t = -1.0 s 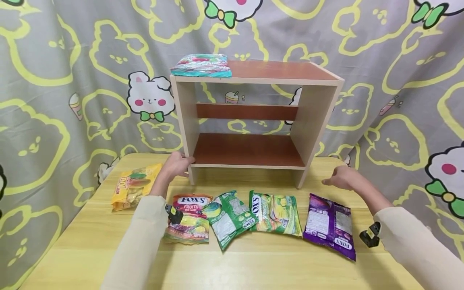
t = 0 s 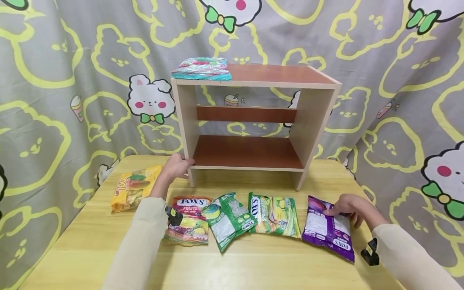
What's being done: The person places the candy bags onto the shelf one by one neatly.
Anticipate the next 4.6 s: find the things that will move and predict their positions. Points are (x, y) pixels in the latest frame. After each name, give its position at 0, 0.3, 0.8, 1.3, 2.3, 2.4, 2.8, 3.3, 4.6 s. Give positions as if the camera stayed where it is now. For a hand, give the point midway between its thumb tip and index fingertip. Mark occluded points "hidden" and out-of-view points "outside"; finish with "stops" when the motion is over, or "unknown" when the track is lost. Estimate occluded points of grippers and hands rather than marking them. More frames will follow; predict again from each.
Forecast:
purple Fox's berries candy bag: (328, 228) (328, 227) (328, 227) (328, 227) (327, 228) (327, 228) (328, 227) (334, 206) hidden

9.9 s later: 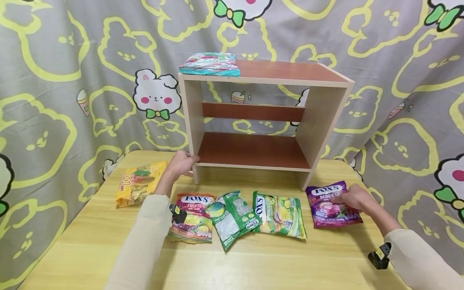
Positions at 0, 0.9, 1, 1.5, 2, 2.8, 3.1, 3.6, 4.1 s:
purple Fox's berries candy bag: (333, 204) (331, 202) (331, 202) (332, 201) (325, 198) (306, 187) (296, 183) (288, 165) (282, 137)
right hand: (341, 202) (340, 198) (340, 198) (341, 196) (332, 193) (312, 179) (301, 174) (294, 157) (290, 122)

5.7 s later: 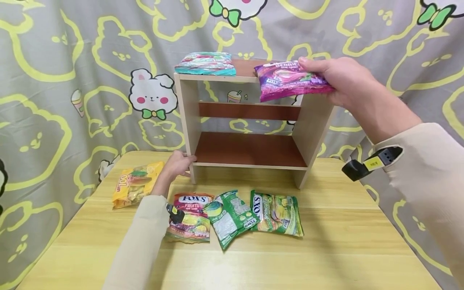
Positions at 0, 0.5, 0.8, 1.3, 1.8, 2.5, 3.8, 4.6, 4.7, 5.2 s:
purple Fox's berries candy bag: (292, 79) (289, 71) (288, 70) (284, 69) (277, 67) (276, 67) (266, 65) (259, 64) stops
right hand: (303, 62) (310, 57) (308, 68) (306, 67) (294, 66) (293, 65) (253, 80) (246, 77) stops

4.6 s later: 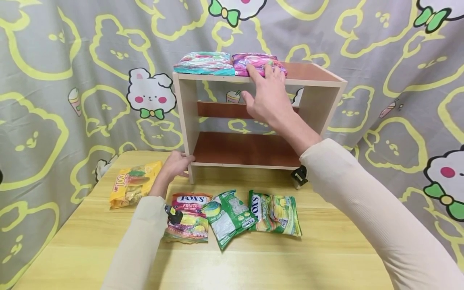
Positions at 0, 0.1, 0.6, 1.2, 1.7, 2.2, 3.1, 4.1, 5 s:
right hand: (245, 77) (245, 76) (245, 75) (246, 76) (259, 72) (262, 112) (262, 186) (267, 203) (271, 202)

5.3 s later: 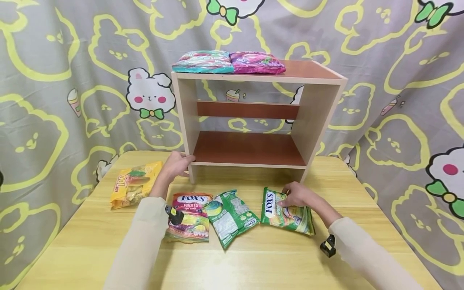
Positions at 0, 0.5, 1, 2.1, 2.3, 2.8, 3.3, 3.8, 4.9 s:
right hand: (282, 201) (292, 200) (293, 201) (297, 205) (296, 208) (296, 210) (294, 209) (290, 204) (287, 201)

